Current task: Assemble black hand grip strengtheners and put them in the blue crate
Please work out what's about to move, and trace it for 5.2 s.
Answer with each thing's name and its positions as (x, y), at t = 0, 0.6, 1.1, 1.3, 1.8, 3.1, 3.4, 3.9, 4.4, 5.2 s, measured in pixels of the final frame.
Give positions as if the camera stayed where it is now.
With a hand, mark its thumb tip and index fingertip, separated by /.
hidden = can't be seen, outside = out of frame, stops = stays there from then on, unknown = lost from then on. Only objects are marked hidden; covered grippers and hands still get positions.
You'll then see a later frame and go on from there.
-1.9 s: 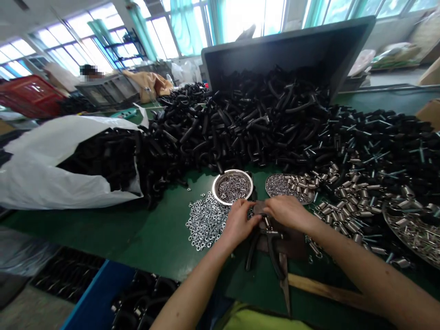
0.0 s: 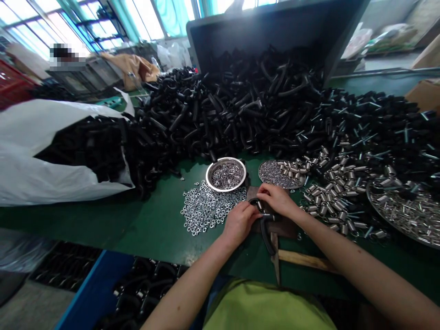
wooden-handled hammer: (315, 262) (315, 262) (339, 257) (308, 224) (312, 245) (349, 271) stops
left hand: (261, 215)/(257, 215) (246, 229)/(258, 212) (248, 229)/(260, 213) (251, 231)/(262, 214) (251, 230)/(255, 215) (268, 223)/(265, 209) (265, 180)/(265, 178) (270, 172)/(269, 171) (251, 197)/(248, 196) (264, 214)/(263, 213)
right hand: (258, 194)/(259, 196) (268, 211)/(266, 207) (314, 254)/(302, 241) (295, 217)/(286, 208) (296, 238)/(284, 225) (284, 184)/(280, 184) (277, 174)/(277, 176) (279, 181)/(278, 180) (264, 196)/(262, 198) (266, 198)/(264, 199)

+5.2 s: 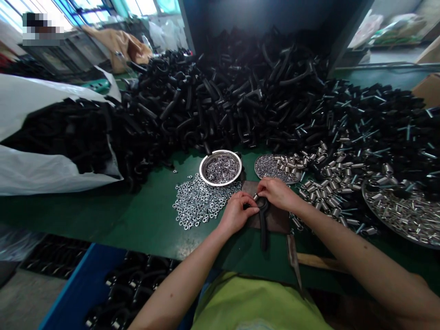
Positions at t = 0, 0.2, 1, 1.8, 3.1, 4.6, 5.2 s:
wooden-handled hammer: (337, 266) (337, 266) (337, 266) (337, 266) (337, 266) (297, 214) (303, 227)
left hand: (258, 210)/(257, 209) (259, 210)/(257, 209) (258, 210)/(256, 207) (258, 211)/(257, 207) (258, 210)/(257, 207) (247, 224)/(256, 209) (248, 222)/(249, 216)
right hand: (261, 193)/(259, 194) (260, 192)/(260, 194) (261, 193)/(260, 195) (261, 196)/(259, 196) (261, 198)/(257, 193) (286, 215)/(278, 198) (294, 228)/(283, 205)

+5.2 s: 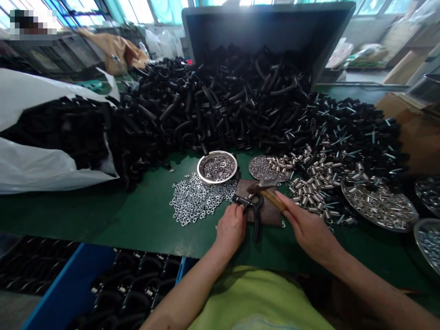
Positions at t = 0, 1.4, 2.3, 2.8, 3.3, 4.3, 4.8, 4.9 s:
black hand grip strengthener: (252, 211) (145, 220) (140, 223) stops
wooden-handled hammer: (292, 215) (303, 249) (306, 243) stops
black slotted grip handle: hidden hidden hidden (284, 139) (239, 152) (212, 216) (235, 221) (235, 222)
steel coil spring: hidden hidden hidden hidden (296, 195) (270, 215) (260, 219) (260, 219)
left hand: (243, 216)/(245, 211) (144, 219)/(137, 223) (281, 139)/(285, 140) (283, 143)/(286, 144) (243, 156)/(241, 153) (208, 213)/(217, 209) (253, 222)/(251, 217) (253, 223)/(252, 218)
right hand: (284, 216)/(274, 197) (291, 251)/(281, 238) (314, 213)/(303, 207) (292, 188)/(293, 189) (294, 195)/(292, 193) (268, 219)/(266, 216) (255, 223)/(256, 220) (256, 220)/(256, 219)

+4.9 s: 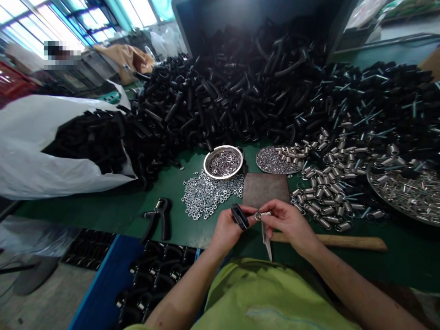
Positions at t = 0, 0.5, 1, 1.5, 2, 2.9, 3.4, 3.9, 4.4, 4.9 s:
black slotted grip handle: (239, 217) (249, 225) (265, 223) (256, 217) (263, 219) (255, 222) (254, 222) (259, 220) (252, 214) (252, 199)
steel coil spring: (265, 214) (271, 203) (270, 206) (264, 199) (268, 197) (260, 197) (249, 196) (253, 192) (244, 191) (253, 183)
adjusting screw with black knob: hidden hidden hidden hidden hidden (309, 159) (314, 166) (267, 206) (262, 206) hidden
left hand: (257, 218)/(257, 213) (266, 219)/(261, 218) (285, 234)/(278, 224) (261, 204)/(266, 213) (265, 200)/(270, 217) (252, 197)/(266, 211) (251, 197)/(255, 206) (255, 197)/(258, 203) (249, 197)/(250, 203) (265, 205)/(247, 192)
right hand: (260, 215)/(261, 214) (267, 205)/(264, 200) (270, 201)/(265, 200) (291, 184)/(291, 188) (272, 211)/(262, 203) (305, 162)/(310, 160) (312, 169)/(308, 165) (267, 205)/(262, 203) (263, 205)/(258, 196) (258, 191)/(258, 199)

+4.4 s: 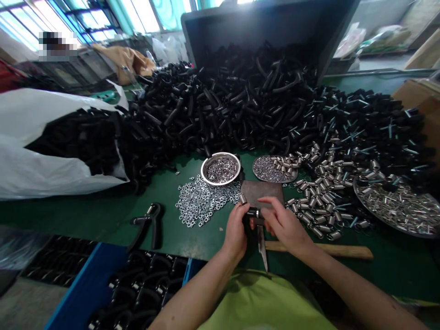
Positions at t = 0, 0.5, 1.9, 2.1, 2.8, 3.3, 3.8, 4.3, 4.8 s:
black slotted grip handle: (250, 222) (249, 207) (257, 213) (255, 213) (258, 213) (244, 212) (248, 218) (251, 206) (253, 208)
steel coil spring: (243, 198) (252, 191) hidden hidden (262, 200) (253, 193) (254, 196) (258, 193) (263, 198)
left hand: (248, 205)/(249, 211) (262, 213)/(245, 199) (264, 224)/(256, 205) (264, 223)/(254, 206) (268, 222)/(261, 199) (242, 191)/(249, 199) (241, 194)/(254, 205) (261, 208)/(261, 201) (261, 221)/(255, 198)
right hand: (262, 213)/(256, 204) (256, 199)/(256, 206) (260, 201)/(254, 201) (258, 207)/(255, 206) (270, 167)/(269, 169) (275, 177)/(274, 178) (257, 205)/(260, 205) (260, 204)/(255, 200) (282, 229)/(280, 223)

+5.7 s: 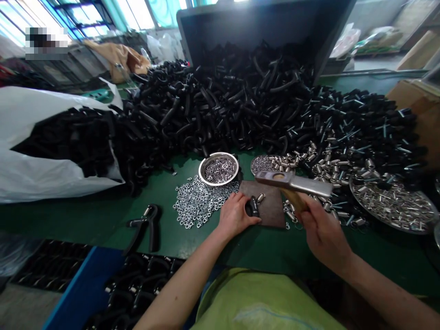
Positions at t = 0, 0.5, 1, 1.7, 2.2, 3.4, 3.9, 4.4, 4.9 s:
wooden-handled hammer: (313, 218) (315, 265) (304, 253) stops
black slotted grip handle: (252, 208) (252, 209) (249, 203) (270, 214) (262, 227) (261, 235) (264, 232) (260, 217) (260, 217)
black hooked grip handle: hidden hidden hidden (196, 157) (219, 203) (243, 220) (247, 215) (243, 214) (243, 214)
left hand: (261, 222)/(252, 202) (261, 222)/(252, 201) (261, 214)/(248, 197) (197, 144)/(197, 144) (233, 206)/(227, 194) (265, 230)/(245, 195) (267, 225)/(253, 193) (222, 177)/(222, 175) (220, 177)/(221, 174)
right hand: (292, 213)/(281, 198) (295, 262)/(284, 246) (256, 196)/(255, 194) (261, 198)/(263, 199) (261, 199)/(256, 203) (255, 208)/(259, 215) (254, 201)/(258, 205) (232, 175)/(234, 177) (221, 174)/(223, 172)

